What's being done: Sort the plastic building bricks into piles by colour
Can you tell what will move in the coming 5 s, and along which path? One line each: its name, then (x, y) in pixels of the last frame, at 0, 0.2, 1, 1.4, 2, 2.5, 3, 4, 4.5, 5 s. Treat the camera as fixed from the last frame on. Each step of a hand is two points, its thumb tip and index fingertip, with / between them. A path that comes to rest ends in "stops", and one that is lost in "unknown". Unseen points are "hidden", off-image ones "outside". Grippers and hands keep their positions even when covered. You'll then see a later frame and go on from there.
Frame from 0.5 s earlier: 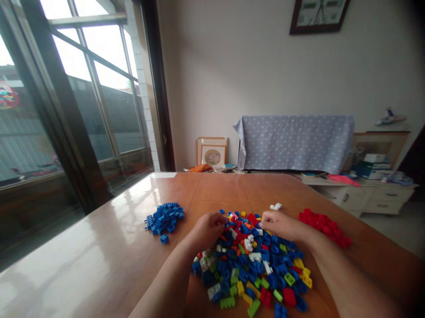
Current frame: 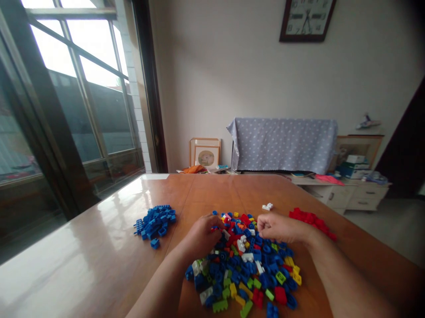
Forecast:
left hand: (216, 234)/(224, 231) (216, 233)/(224, 232) (241, 240)/(242, 227) (203, 203)/(204, 209) (167, 211)/(175, 207) (191, 206)/(194, 208) (183, 209)/(181, 209) (202, 204)/(208, 213) (170, 199)/(180, 199) (141, 213)/(149, 210)
right hand: (263, 237)/(261, 235) (265, 246)/(260, 238) (243, 229)/(242, 235) (246, 217)/(241, 218) (248, 214)/(245, 217) (248, 214)/(247, 216) (249, 216)/(248, 217) (249, 216)/(248, 220) (246, 219)/(244, 220) (246, 216)/(245, 221)

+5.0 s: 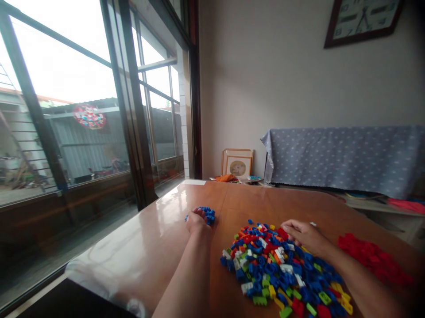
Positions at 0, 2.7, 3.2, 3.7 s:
left hand: (194, 209)/(198, 208) (213, 199)/(216, 213) (212, 196)/(216, 208) (237, 201)/(235, 211)

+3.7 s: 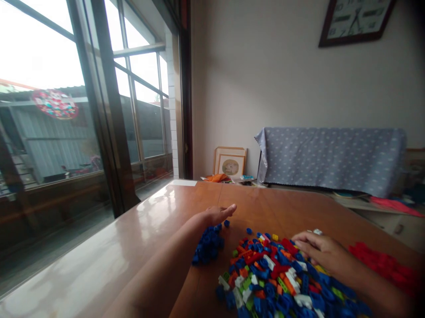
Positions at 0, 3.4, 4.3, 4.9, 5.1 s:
left hand: (235, 207)/(232, 219) (170, 225)/(179, 228) (277, 239)/(273, 239) (293, 250)/(290, 244) (282, 241)/(280, 236)
right hand: (296, 243)/(292, 246) (311, 228)/(303, 229) (329, 246)/(334, 259) (323, 265)/(319, 264) (323, 264)/(319, 262)

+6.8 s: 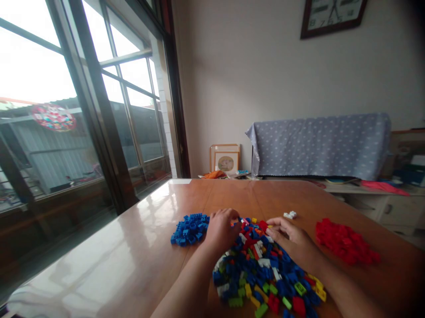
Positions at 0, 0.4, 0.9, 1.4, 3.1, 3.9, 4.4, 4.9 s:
white brick: (259, 243) (259, 243) (259, 243) (259, 243) (260, 233) (258, 229) (297, 214) (297, 220)
left hand: (240, 225)/(239, 221) (202, 216)/(200, 216) (200, 217)/(200, 217) (225, 216)/(226, 215) unknown
right hand: (270, 231)/(267, 227) (278, 226)/(277, 228) (281, 225)/(280, 227) (279, 225)/(277, 227) (266, 233)/(261, 233) (263, 233)/(258, 229) (298, 217)/(297, 215) (299, 223)/(298, 219)

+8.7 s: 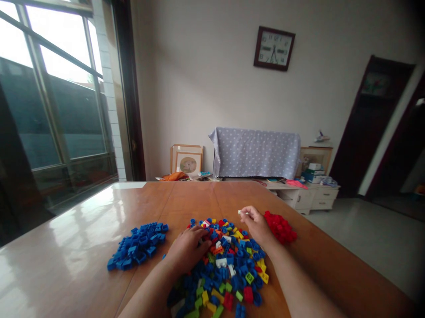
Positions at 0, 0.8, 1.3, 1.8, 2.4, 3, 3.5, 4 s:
left hand: (211, 243)/(212, 237) (211, 242)/(212, 237) (211, 242)/(211, 239) (208, 239)/(210, 242) (205, 233)/(209, 235) (205, 236)/(210, 227) (202, 231)/(208, 225) (206, 243)/(209, 240)
right hand: (243, 212)/(242, 212) (275, 213)/(275, 205) (261, 211)/(258, 207) (226, 238)/(224, 222) (226, 242)/(222, 234) (228, 242)/(223, 233) (228, 239)/(223, 236) (223, 239)/(219, 234)

